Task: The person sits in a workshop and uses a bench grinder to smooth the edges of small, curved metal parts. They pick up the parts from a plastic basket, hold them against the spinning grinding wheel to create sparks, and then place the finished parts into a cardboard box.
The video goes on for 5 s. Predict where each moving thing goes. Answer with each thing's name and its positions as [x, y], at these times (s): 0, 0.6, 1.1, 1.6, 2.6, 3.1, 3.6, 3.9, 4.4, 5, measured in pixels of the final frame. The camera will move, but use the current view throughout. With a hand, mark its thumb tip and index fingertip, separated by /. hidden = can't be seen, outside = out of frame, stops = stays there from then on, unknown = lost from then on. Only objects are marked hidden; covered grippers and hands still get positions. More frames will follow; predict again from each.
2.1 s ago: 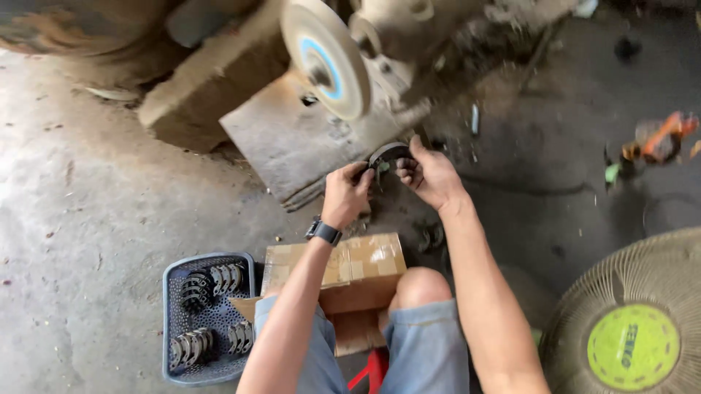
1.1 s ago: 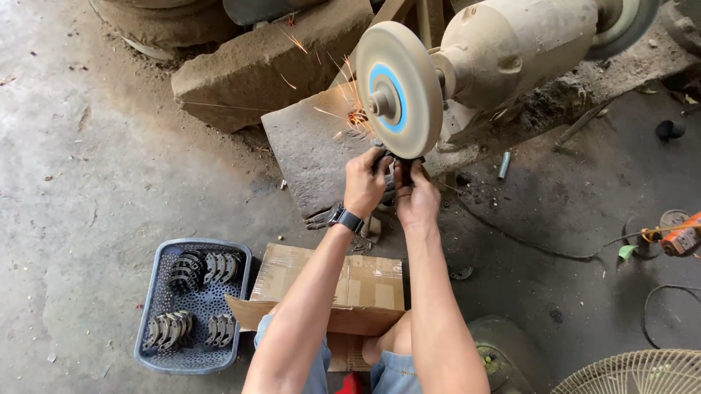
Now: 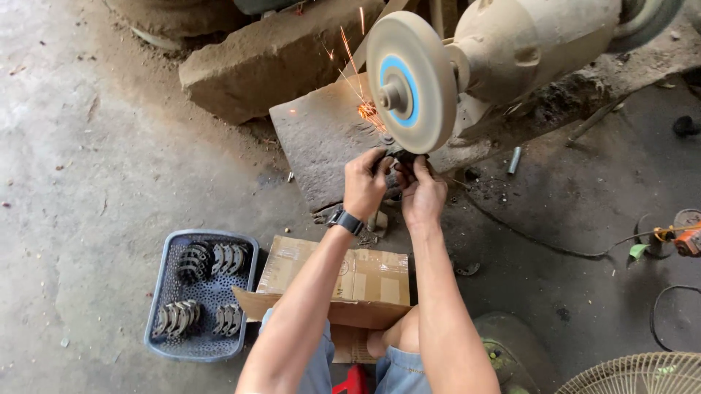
curved metal brake shoe: [400, 155] [374, 149] [388, 155] [386, 154] [381, 153] [385, 154] [387, 155] [385, 153] [388, 161] [382, 155]
left hand: [389, 159]/[386, 151] [357, 159]/[356, 151] [378, 166]/[375, 157] [377, 166]/[373, 156] [363, 164]/[362, 155] [376, 167]/[374, 158] [376, 163]/[374, 154] [374, 163]/[373, 153] [378, 169]/[377, 160] [373, 166]/[370, 158]
right hand: [422, 155]/[414, 151] [394, 153]/[386, 147] [411, 154]/[408, 149] [410, 153]/[405, 149] [396, 155]/[389, 151] [405, 155]/[400, 149] [405, 156]/[401, 151] [408, 152]/[406, 146] [409, 160]/[405, 153] [405, 156]/[400, 151]

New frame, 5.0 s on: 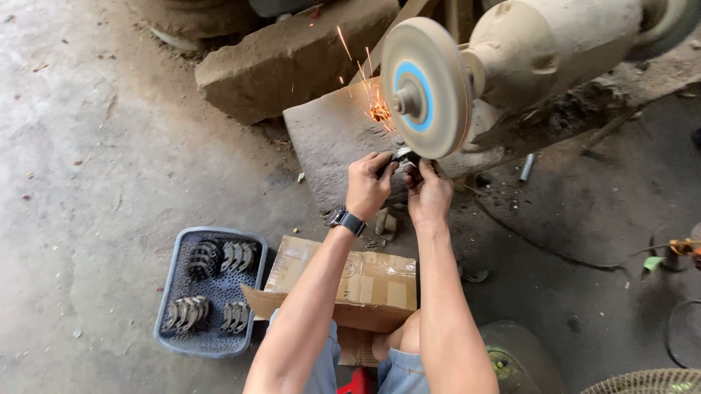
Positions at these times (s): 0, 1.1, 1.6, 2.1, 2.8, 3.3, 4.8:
curved metal brake shoe: [403, 154] [407, 157] [420, 157] [406, 157] [401, 156] stops
left hand: [394, 165]/[392, 156] [394, 170]/[393, 161] [411, 165]/[408, 155] [391, 171]/[389, 161] [389, 173]/[387, 164] [389, 168]/[386, 160] [380, 171]/[378, 161]
right hand: [427, 156]/[421, 151] [423, 156]/[421, 151] [442, 156]/[438, 150] [417, 164]/[412, 159] [417, 157]/[413, 153] [417, 156]/[414, 150] [408, 160]/[403, 155]

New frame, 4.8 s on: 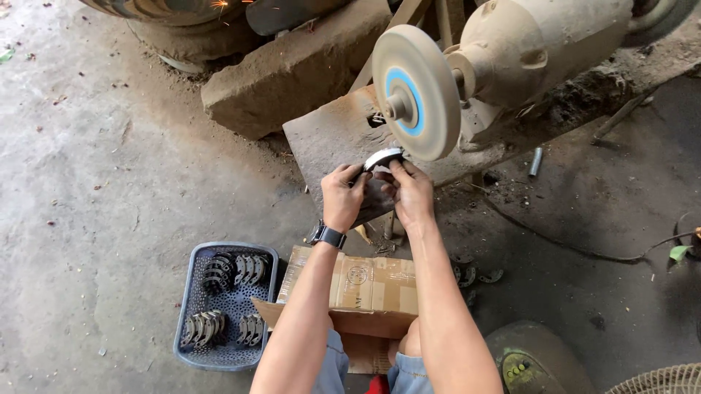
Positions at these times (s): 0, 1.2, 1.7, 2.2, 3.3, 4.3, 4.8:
curved metal brake shoe: [382, 156] [393, 152] [394, 159] [399, 156] [407, 161] [405, 155] [422, 160]
left hand: [367, 174]/[364, 164] [380, 167]/[377, 157] [383, 169]/[382, 158] [387, 164]/[385, 154] [400, 172]/[397, 165] [393, 171]/[391, 164] [416, 168]/[411, 159]
right hand: [395, 161]/[389, 156] [410, 160]/[407, 154] [410, 163]/[407, 158] [416, 160]/[413, 154] [426, 158]/[424, 152] [426, 154]/[423, 149] [445, 154]/[438, 148]

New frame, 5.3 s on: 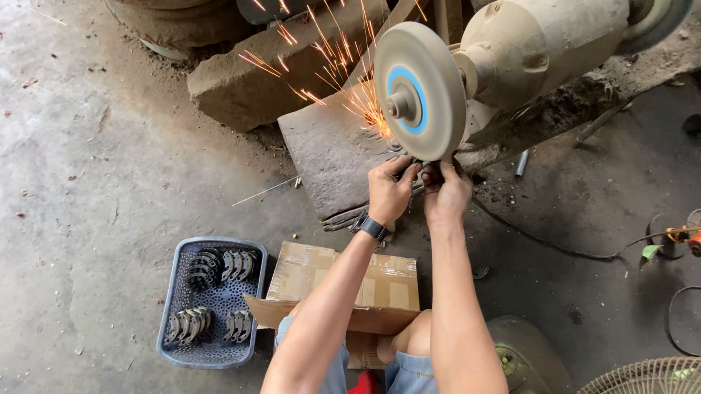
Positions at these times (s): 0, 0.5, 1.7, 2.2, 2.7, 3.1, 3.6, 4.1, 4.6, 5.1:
curved metal brake shoe: [423, 160] [412, 155] [397, 155] [395, 153] [395, 161] [396, 155] stops
left hand: [417, 165]/[413, 157] [401, 172]/[398, 163] [386, 164]/[383, 156] [380, 161]/[378, 152] [384, 171]/[383, 161] [387, 167]/[385, 158] [387, 165]/[385, 155] [370, 170]/[370, 159] [378, 173]/[375, 164] [380, 170]/[378, 162]
right hand: [446, 155]/[442, 152] [431, 153]/[427, 150] [415, 159]/[409, 155] [412, 157]/[408, 152] [410, 163]/[408, 158] [413, 158]/[410, 153] [414, 158]/[411, 153] [399, 165]/[394, 159] [402, 159]/[398, 155] [405, 159]/[401, 155]

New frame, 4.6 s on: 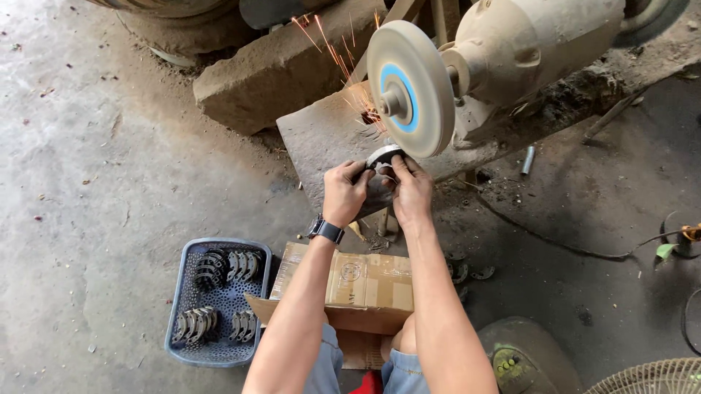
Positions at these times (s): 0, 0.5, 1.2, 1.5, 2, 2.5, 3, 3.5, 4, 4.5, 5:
left hand: [372, 172]/[369, 164] [374, 169]/[372, 161] [369, 173]/[367, 165] [371, 172]/[368, 165] [371, 169]/[367, 161] [368, 170]/[367, 160] [369, 168]/[367, 159] [367, 168]/[364, 158] [370, 170]/[366, 160] [365, 167]/[363, 157] [360, 168]/[357, 157]

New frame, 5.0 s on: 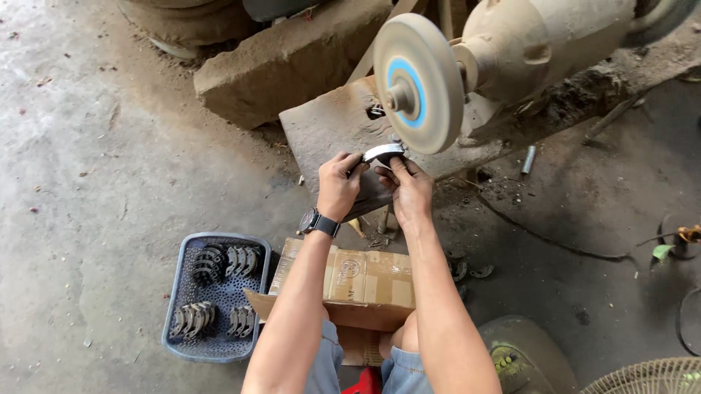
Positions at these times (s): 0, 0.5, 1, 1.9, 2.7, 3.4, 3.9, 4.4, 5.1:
curved metal brake shoe: [382, 152] [386, 149] [386, 149] [417, 159] [409, 153] [425, 159] [411, 152] [402, 155] [399, 153]
left hand: [364, 165]/[361, 153] [372, 165]/[368, 156] [369, 164]/[367, 154] [412, 170]/[407, 164] [400, 163]/[396, 154] [416, 163]/[412, 158] [401, 171]/[397, 162] [390, 170]/[386, 160] [390, 164]/[387, 155]
right hand: [394, 158]/[390, 154] [399, 155]/[396, 151] [399, 155]/[395, 152] [436, 153]/[440, 147] [429, 156]/[426, 150] [447, 154]/[440, 148] [431, 150]/[429, 144] [419, 158]/[415, 155] [419, 157]/[417, 150]

